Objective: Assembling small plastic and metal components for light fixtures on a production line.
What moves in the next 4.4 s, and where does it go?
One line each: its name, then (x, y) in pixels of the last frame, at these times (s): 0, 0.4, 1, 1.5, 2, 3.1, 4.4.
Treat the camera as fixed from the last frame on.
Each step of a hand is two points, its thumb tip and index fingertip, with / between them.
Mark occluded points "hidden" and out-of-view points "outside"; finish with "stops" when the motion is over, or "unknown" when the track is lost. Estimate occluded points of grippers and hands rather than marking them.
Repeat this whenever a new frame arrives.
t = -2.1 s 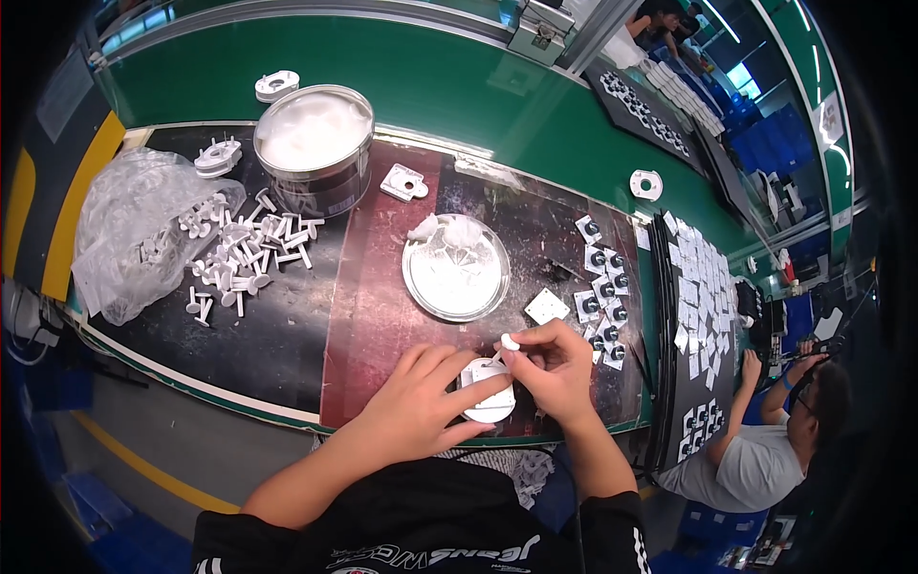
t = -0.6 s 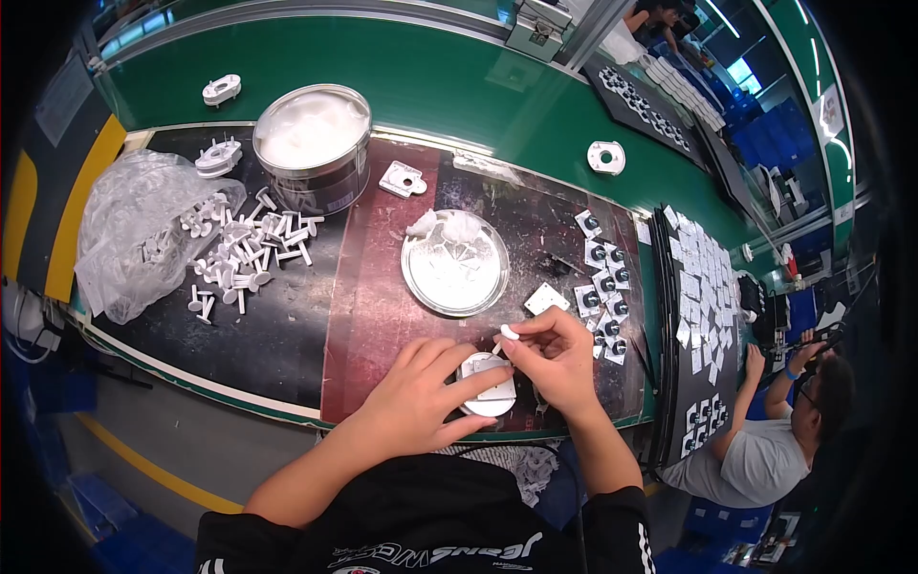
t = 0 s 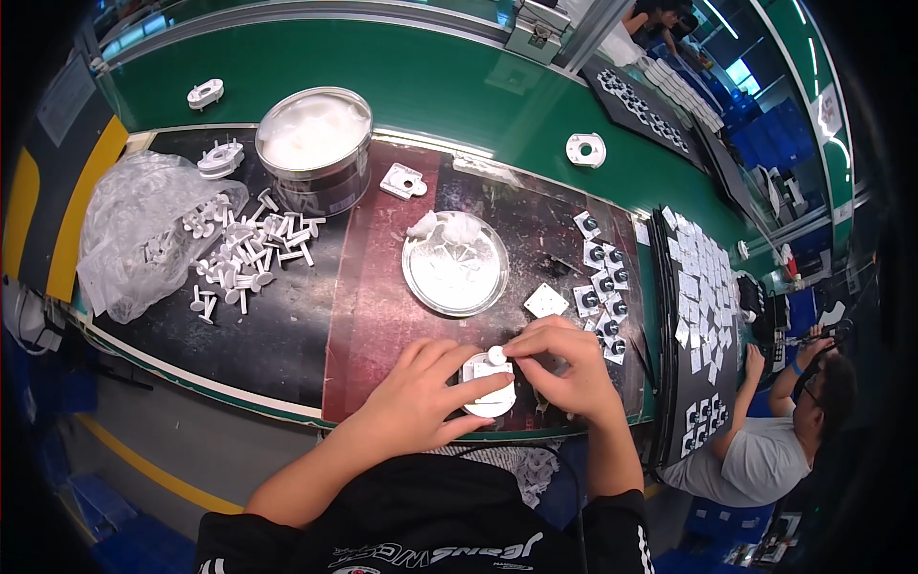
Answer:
white round plastic housing: (488, 385) (488, 387) (402, 374) (190, 55) (185, 68) stops
white round plastic housing: (205, 95) (205, 95) (205, 95) (205, 95) (205, 95) (561, 217) (559, 214)
white round plastic housing: (585, 149) (585, 149) (585, 149) (585, 149) (585, 149) (585, 149) (527, 404)
left hand: (484, 422)/(509, 378) (481, 422)/(510, 382) (398, 416)/(419, 371) (239, 88)/(231, 71) (223, 91)/(218, 67) (504, 232)/(518, 210) (479, 420)/(499, 363)
right hand: (521, 363)/(512, 351) (523, 364)/(501, 355) (551, 398)/(548, 400) (557, 383)/(551, 381) (549, 384)/(545, 386) (538, 383)/(535, 382) (530, 374)/(561, 335)

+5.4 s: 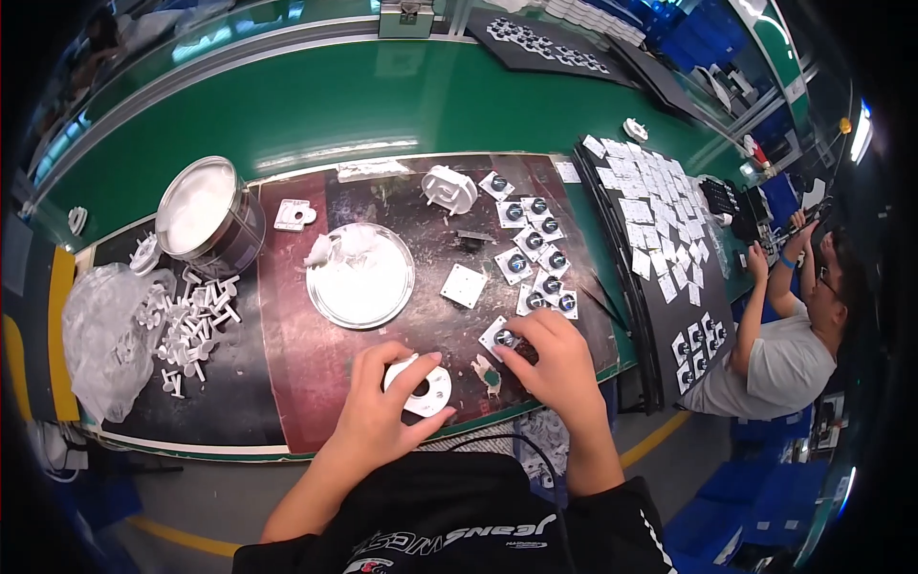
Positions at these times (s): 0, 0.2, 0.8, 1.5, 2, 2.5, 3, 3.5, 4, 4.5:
white round plastic housing: (419, 386) (414, 381) (415, 381) (413, 374) (419, 388) (453, 386) stops
square plate with black knob: (501, 339) (494, 346) (462, 411) (449, 396) (499, 366) (482, 370) (451, 382) stops
left hand: (443, 418)/(440, 364) (439, 412)/(441, 357) (431, 426)/(416, 373) (439, 410)/(420, 397) (431, 424)/(435, 389) (461, 421)/(446, 352) (460, 412)/(443, 348) stops
right hand: (506, 351)/(512, 328) (503, 361)/(501, 335) (472, 426)/(462, 371) (453, 420)/(472, 398) (493, 390)/(501, 357) (486, 395)/(487, 357) (475, 404)/(462, 383) (475, 408)/(459, 388) stops

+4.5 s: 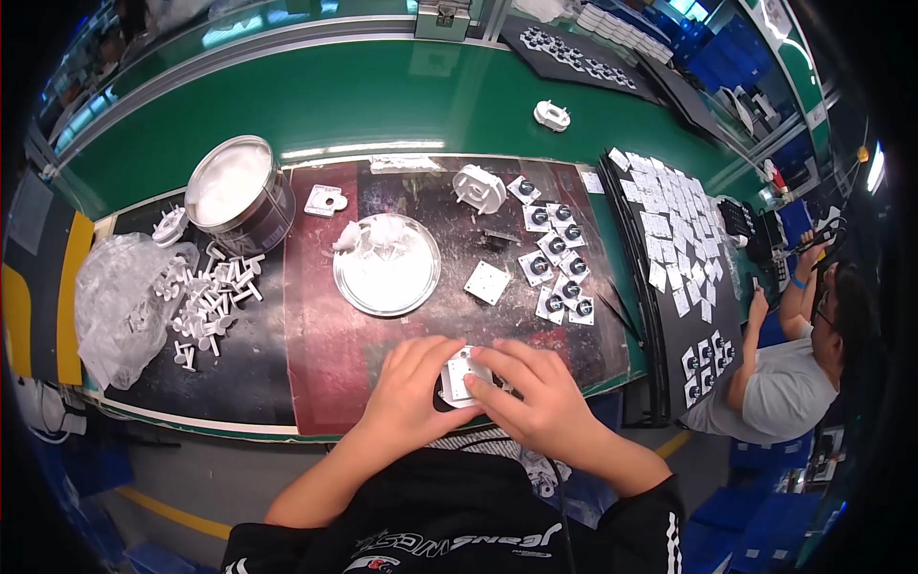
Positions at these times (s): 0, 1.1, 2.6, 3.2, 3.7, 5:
white round plastic housing: (463, 377) (470, 376) (453, 355) stops
white round plastic housing: (552, 115) (510, 101) (409, 169) stops
square plate with black knob: (468, 376) (472, 375) (456, 348) (454, 340) (458, 347) (458, 347)
left hand: (471, 406)/(462, 343) (481, 405)/(465, 342) (450, 388)/(462, 356) (457, 375)/(466, 342) (501, 496)/(464, 524) outside
right hand: (490, 402)/(474, 383) (494, 140)/(497, 105) (681, 353)/(685, 345) (522, 247)/(532, 247) (534, 341)/(566, 368) (512, 340)/(545, 354)

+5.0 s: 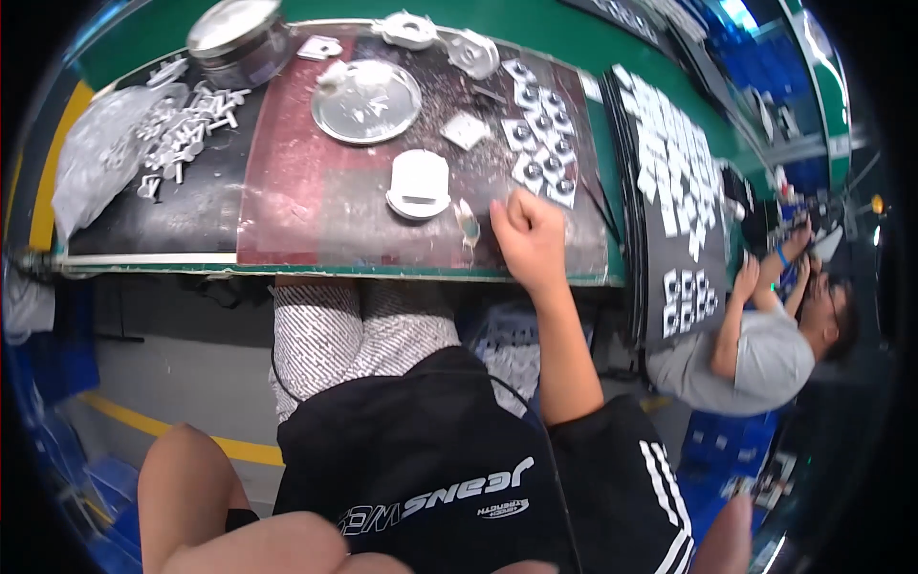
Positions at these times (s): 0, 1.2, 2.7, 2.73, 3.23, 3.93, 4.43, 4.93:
white plastic pin: hidden hidden (253, 186) (268, 195) (389, 243) (435, 105) (403, 114) (401, 116)
left hand: outside (322, 224)/(301, 226) (251, 185)/(242, 168) (261, 194)/(257, 176) (379, 259)/(377, 238) (410, 243)/(408, 205) (406, 231)/(401, 202) unknown
right hand: (494, 208)/(527, 230) (497, 202)/(521, 234) (509, 218)/(530, 241) (500, 221)/(521, 239) (391, 259)/(403, 226) (450, 112)/(452, 101) (416, 117)/(416, 108) (413, 117)/(414, 114)

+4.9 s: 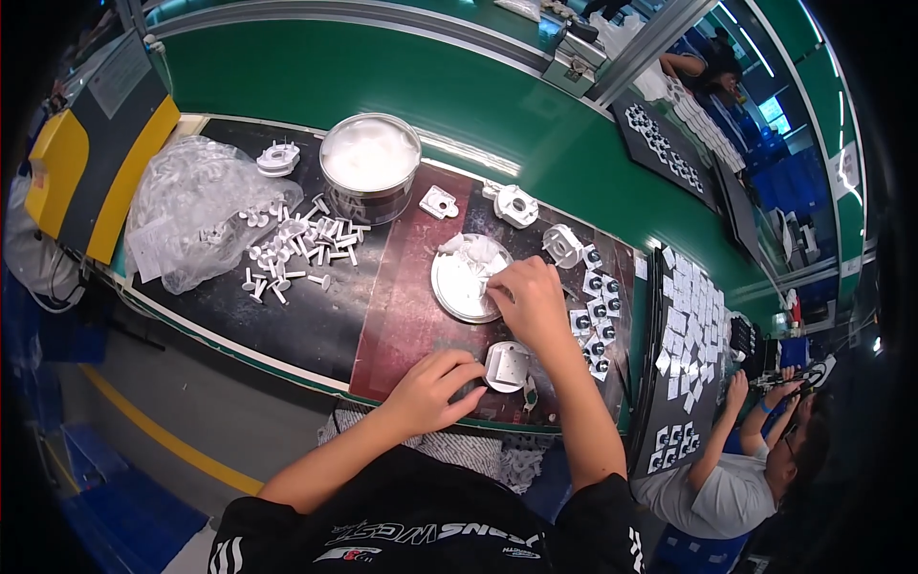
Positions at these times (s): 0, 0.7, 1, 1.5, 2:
white plastic pin: (485, 288) (484, 289) (484, 287) (529, 351) (544, 354)
right hand: (494, 292)/(496, 289) (491, 292)/(493, 291) (491, 294)/(495, 290) (525, 365)/(531, 336) (543, 361)/(547, 344)

